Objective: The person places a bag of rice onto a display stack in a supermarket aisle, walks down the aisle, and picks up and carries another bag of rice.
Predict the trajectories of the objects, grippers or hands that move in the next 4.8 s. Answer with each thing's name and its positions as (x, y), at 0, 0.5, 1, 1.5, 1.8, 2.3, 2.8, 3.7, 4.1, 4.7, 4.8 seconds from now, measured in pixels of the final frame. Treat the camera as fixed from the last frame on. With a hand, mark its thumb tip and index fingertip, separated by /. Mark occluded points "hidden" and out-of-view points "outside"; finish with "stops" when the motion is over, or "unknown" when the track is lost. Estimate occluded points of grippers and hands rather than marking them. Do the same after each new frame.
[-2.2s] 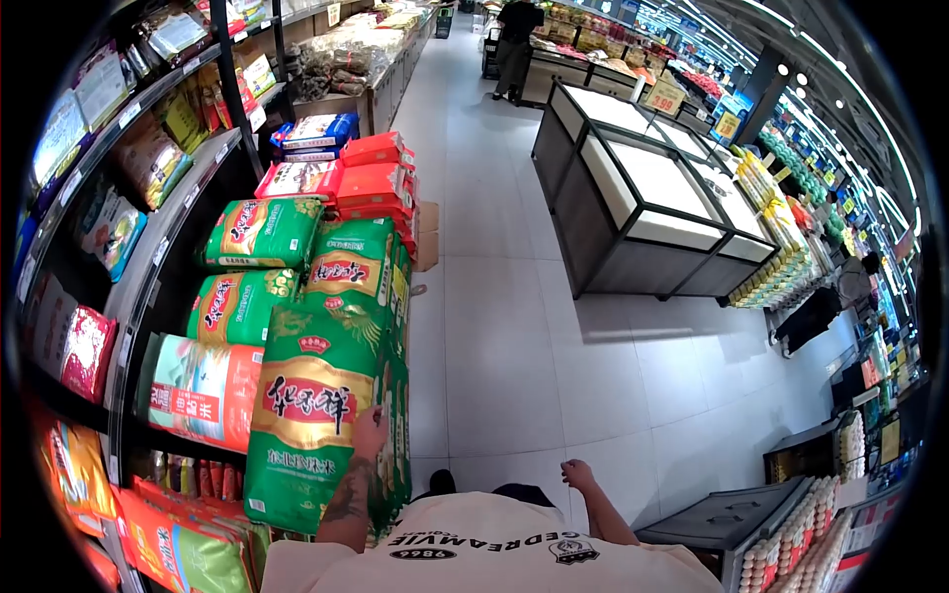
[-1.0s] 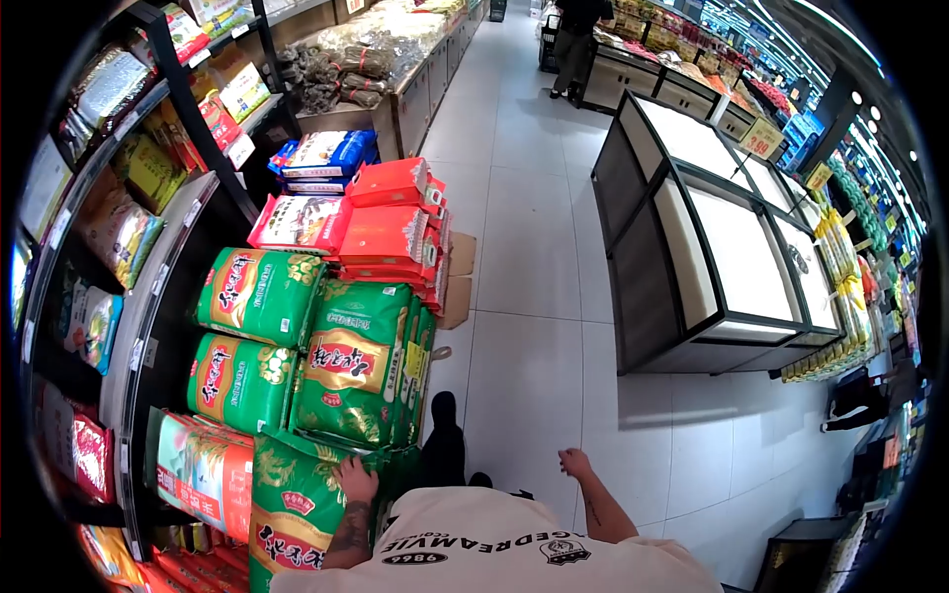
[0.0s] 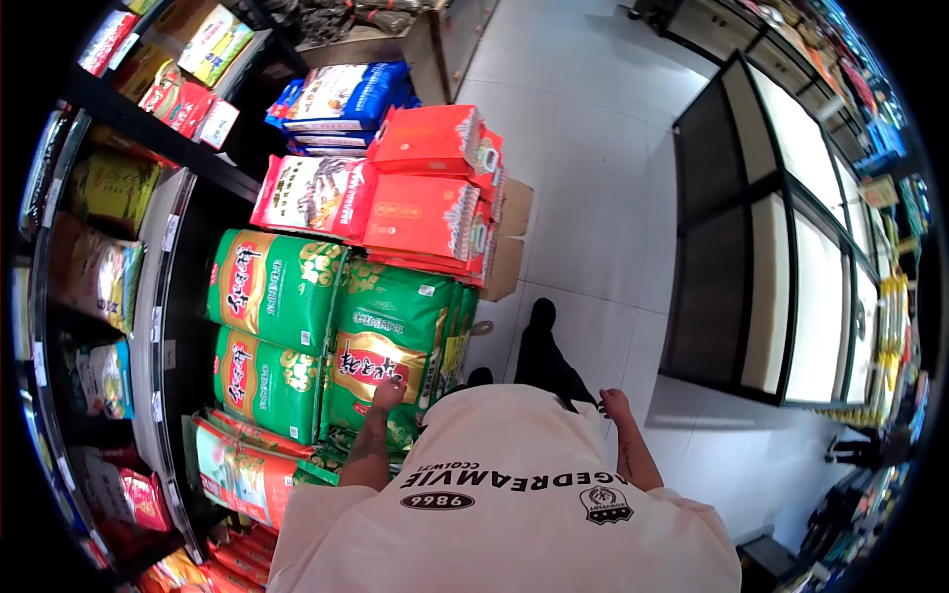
red rice bag with gold lettering: (427, 141) (427, 141) (427, 141) (427, 141) (427, 141) (427, 141) (428, 140) (462, 142) (481, 154) (527, 235) (541, 260)
left hand: (406, 386)/(400, 387) (455, 326)/(448, 329) (445, 273)/(439, 281) (418, 170)/(415, 177) (424, 273)/(420, 281) (527, 196)/(525, 208) (576, 177)/(578, 192) (454, 165)/(460, 155) (494, 191)/(490, 185) (573, 291)/(551, 275) (599, 310)/(576, 298)
right hand: (600, 390)/(599, 397) (627, 233)/(626, 238) (625, 247)/(628, 254) (583, 145)/(585, 151) (527, 115)/(529, 118) (412, 97)/(402, 96) (397, 119)/(380, 119) (446, 108)/(442, 103) (448, 107)/(452, 107) (475, 178)/(483, 163) (486, 209)/(494, 192)

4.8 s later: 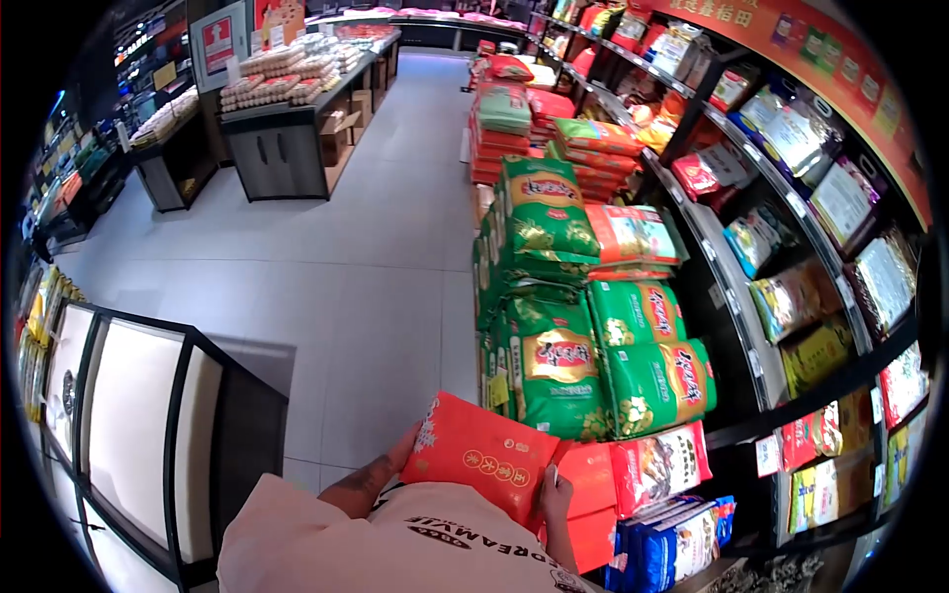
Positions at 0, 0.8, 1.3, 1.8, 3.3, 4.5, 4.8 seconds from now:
red rice bag with gold lettering: (482, 455) (440, 297) (454, 216) (448, 170) (448, 94) (462, 66) (455, 63)
left hand: (422, 421)/(443, 430) (389, 286)/(399, 299) (409, 195)/(419, 208) (411, 151)/(424, 158) (425, 81)/(430, 86) (444, 58)/(449, 62) (441, 52)/(445, 56)
right hand: (551, 469)/(547, 489) (492, 272)/(495, 278) (489, 205)/(495, 210) (480, 154)/(485, 160) (469, 84)/(470, 87) (477, 58)/(478, 60) (472, 56)/(473, 58)

